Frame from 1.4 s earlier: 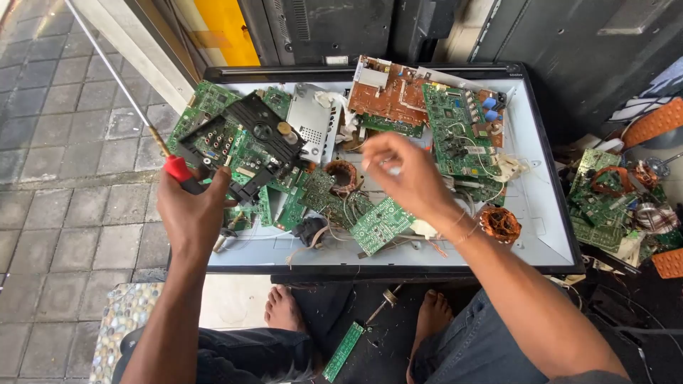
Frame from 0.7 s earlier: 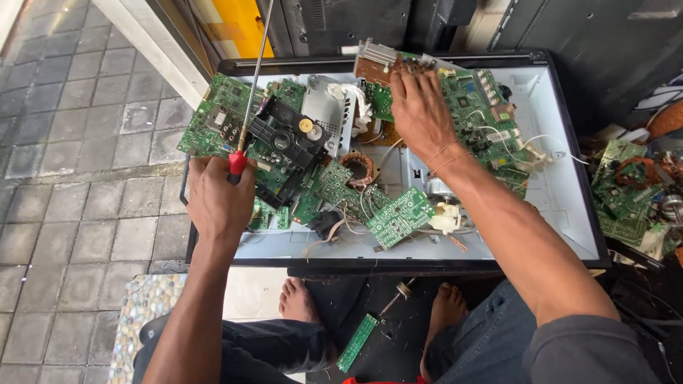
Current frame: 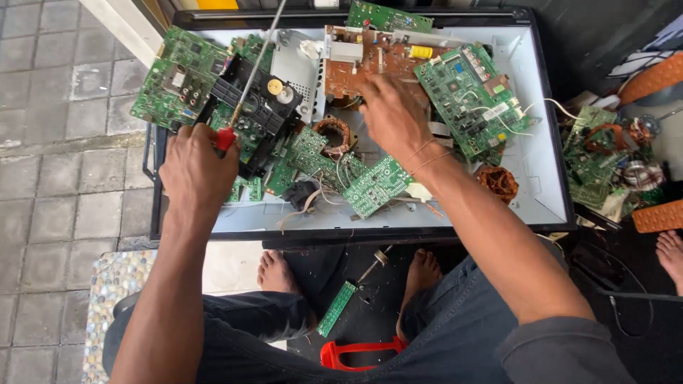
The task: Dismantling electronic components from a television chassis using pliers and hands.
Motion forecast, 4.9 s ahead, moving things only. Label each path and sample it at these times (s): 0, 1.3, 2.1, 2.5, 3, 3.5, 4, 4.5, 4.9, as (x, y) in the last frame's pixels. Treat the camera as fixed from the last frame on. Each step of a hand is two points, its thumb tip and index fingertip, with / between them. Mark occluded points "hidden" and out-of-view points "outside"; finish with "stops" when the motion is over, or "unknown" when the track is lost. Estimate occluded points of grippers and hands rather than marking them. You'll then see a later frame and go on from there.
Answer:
long screwdriver with red and black handle: (237, 112) (238, 144) stops
large brown circuit board: (390, 69) (414, 66) (414, 66) (414, 66) (410, 65) (421, 38) (418, 5) (338, 50) (299, 41)
green mainboard with AV sockets and white wire: (473, 101) (559, 52) (573, 49) (581, 37) (583, 32) (589, 28) (563, 34) (534, 48) (508, 58)
black plastic drive frame: (248, 112) (322, 81) stops
left hand: (237, 142)/(213, 145) (331, 122)/(305, 105) (373, 125)/(371, 116) (381, 112)/(376, 85) (383, 90)/(412, 35) (390, 42)/(398, 40) (343, 43)/(385, 11) (297, 75)/(324, 45) (266, 59)/(288, 41)
right hand: (364, 109)/(360, 81) (577, 55)/(589, 46) (587, 48)/(604, 45) (584, 41)/(603, 38) (579, 40)/(595, 36) (585, 33)/(603, 28) (562, 34)/(576, 31) (545, 52)/(545, 55) (532, 74)/(536, 70)

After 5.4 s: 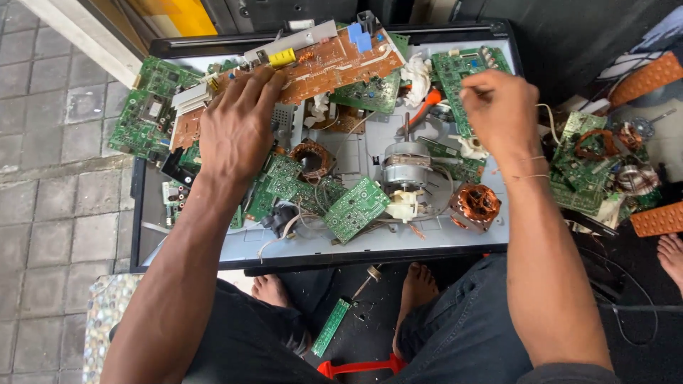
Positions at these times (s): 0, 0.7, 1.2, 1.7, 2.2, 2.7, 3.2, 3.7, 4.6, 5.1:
large brown circuit board: (288, 80) (297, 99) (303, 96) (313, 91) (356, 114) (369, 118) (337, 119) stops
orange-handled pliers: (426, 107) (407, 91) (431, 88) (496, 102) (519, 96) (486, 111) (405, 149) (379, 142) (249, 94) (282, 110)
small green-and-tan wired circuit board: (356, 210) (356, 210) (356, 210) (356, 210) (356, 210) (356, 210) (356, 210) (356, 210) (347, 191) (380, 127)
small green circuit board with grey wires: (299, 183) (299, 183) (299, 183) (299, 183) (299, 183) (299, 183) (299, 183) (299, 183) (288, 193) (350, 198)
crumpled white tissue: (416, 77) (416, 77) (426, 101) (457, 126) (466, 112) stops
left hand: (260, 93)/(285, 76) (292, 113)/(299, 89) (298, 110)/(300, 85) (288, 102)/(305, 76) (328, 141)/(365, 102) (364, 148)/(355, 92) (386, 153)/(436, 135) (389, 140)/(389, 93) (249, 85)/(273, 64) (305, 125)/(311, 89)
right hand: (463, 93)/(460, 84) (428, 110)/(415, 93) (439, 84)/(444, 86) (519, 52)/(496, 66) (578, 35)/(541, 27) (530, 49)/(497, 46) (406, 119)/(368, 96) (429, 129)/(392, 98) (350, 218)/(336, 166) (387, 137)/(373, 124)

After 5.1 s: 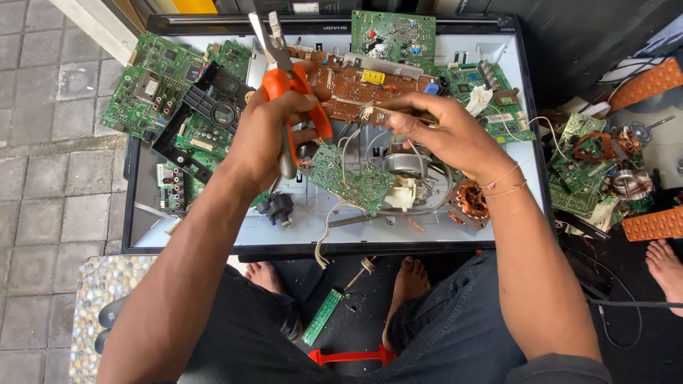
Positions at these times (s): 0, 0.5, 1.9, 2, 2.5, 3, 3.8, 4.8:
orange-handled pliers: (286, 85) (300, 113) (361, 170) (362, 165) (357, 164) (356, 163) (371, 163) (370, 161)
small green-and-tan wired circuit board: (384, 110) (411, 82) (390, 92) (388, 88) (379, 96) (382, 96) (396, 93) (381, 96)
small green circuit board with grey wires: (350, 178) (378, 147) (337, 141) (333, 139) (325, 137) (329, 131) (347, 136) (338, 142)
left hand: (308, 102)/(316, 67) (323, 144)/(335, 77) (366, 189)/(367, 205) (368, 194)/(385, 183) (357, 191)/(374, 180) (357, 187)/(366, 171) (389, 180)/(392, 182) (376, 174)/(378, 179)
right hand: (391, 121)/(377, 108) (425, 77)/(415, 89) (411, 95)/(377, 83) (410, 101)/(388, 88) (396, 105)/(377, 83) (407, 99)/(369, 84) (421, 88)/(373, 107) (401, 85)/(403, 111)

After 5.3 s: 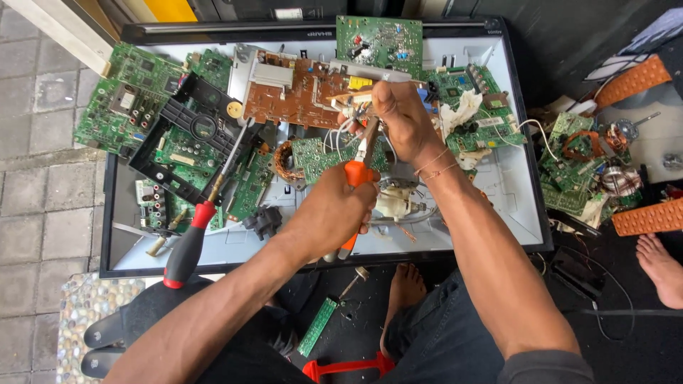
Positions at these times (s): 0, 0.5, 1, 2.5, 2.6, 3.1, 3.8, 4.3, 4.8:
orange-handled pliers: (357, 174) (356, 170) (350, 174) (324, 173) (321, 175) (319, 172) (327, 176) (327, 180) (324, 190)
small green-and-tan wired circuit board: (361, 101) (357, 83) (364, 92) (342, 98) (338, 106) (340, 109) (346, 109) (342, 117) (339, 121)
small green circuit board with grey wires: (323, 156) (322, 145) (314, 144) (305, 143) (302, 143) (305, 140) stops
left hand: (367, 188)/(375, 190) (370, 184)/(365, 198) (366, 188)/(372, 179) (338, 174)/(342, 206) (334, 176)/(341, 201) (331, 169)/(336, 177) (338, 181)/(343, 186) (336, 186)/(346, 191) (349, 183)/(353, 199)
right hand: (377, 88)/(381, 133) (379, 72)/(339, 97) (376, 83)/(323, 90) (347, 79)/(312, 99) (339, 89)/(313, 109) (349, 98)/(316, 101) (359, 95)/(318, 102) (348, 107)/(316, 110) (344, 93)/(310, 104)

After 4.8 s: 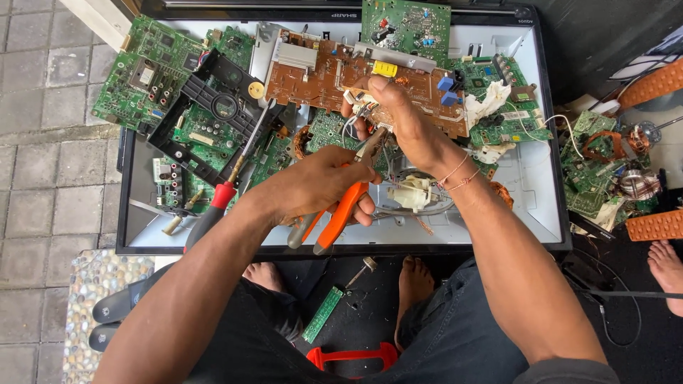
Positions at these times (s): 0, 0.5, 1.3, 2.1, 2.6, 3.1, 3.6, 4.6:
orange-handled pliers: (350, 179) (353, 173) (358, 166) (357, 172) (376, 174) (374, 177) (374, 176) (379, 188)
small green-and-tan wired circuit board: (370, 109) (382, 105) (388, 101) (379, 97) (391, 99) (383, 98) (380, 101) (398, 110)
small green circuit board with grey wires: (337, 130) (336, 127) (338, 126) (338, 135) (346, 145) (349, 149) stops
left hand: (377, 173)/(377, 189) (362, 179)/(385, 201) (375, 174)/(351, 182) (373, 184)/(367, 194) (390, 186)/(381, 192) (383, 190)/(373, 195) (388, 191)/(378, 209) (405, 201)/(393, 204)
right hand: (380, 80)/(339, 91) (402, 64)/(397, 50) (409, 61)/(362, 59) (390, 79)/(354, 95) (401, 77)/(370, 102) (392, 82)/(358, 99) (388, 81)/(355, 96) (418, 82)/(366, 98)

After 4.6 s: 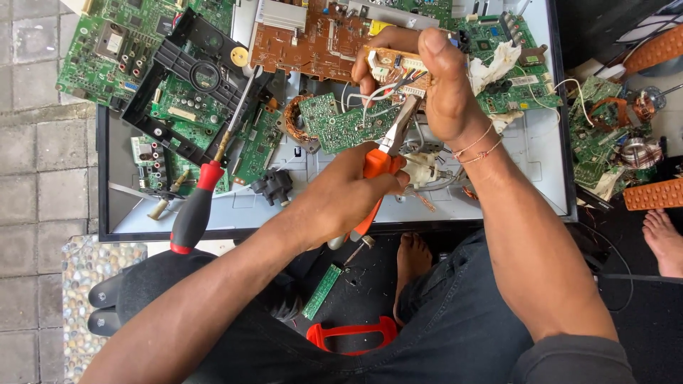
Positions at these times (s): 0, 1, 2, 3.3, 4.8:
orange-handled pliers: (378, 163) (375, 160) (376, 157) (363, 173) (317, 107)
small green-and-tan wired circuit board: (400, 73) (378, 85) (372, 80) (418, 72) (370, 90)
small green circuit board with grey wires: (344, 123) (344, 136) (344, 134) (362, 120) (376, 135)
left hand: (407, 177)/(393, 181) (403, 159)/(393, 157) (401, 158)/(393, 173) (383, 185)/(389, 186) (361, 94)/(360, 108)
right hand: (425, 37)/(362, 60) (386, 63)/(346, 81) (390, 60)/(351, 73) (451, 15)/(374, 67) (378, 81)/(346, 79)

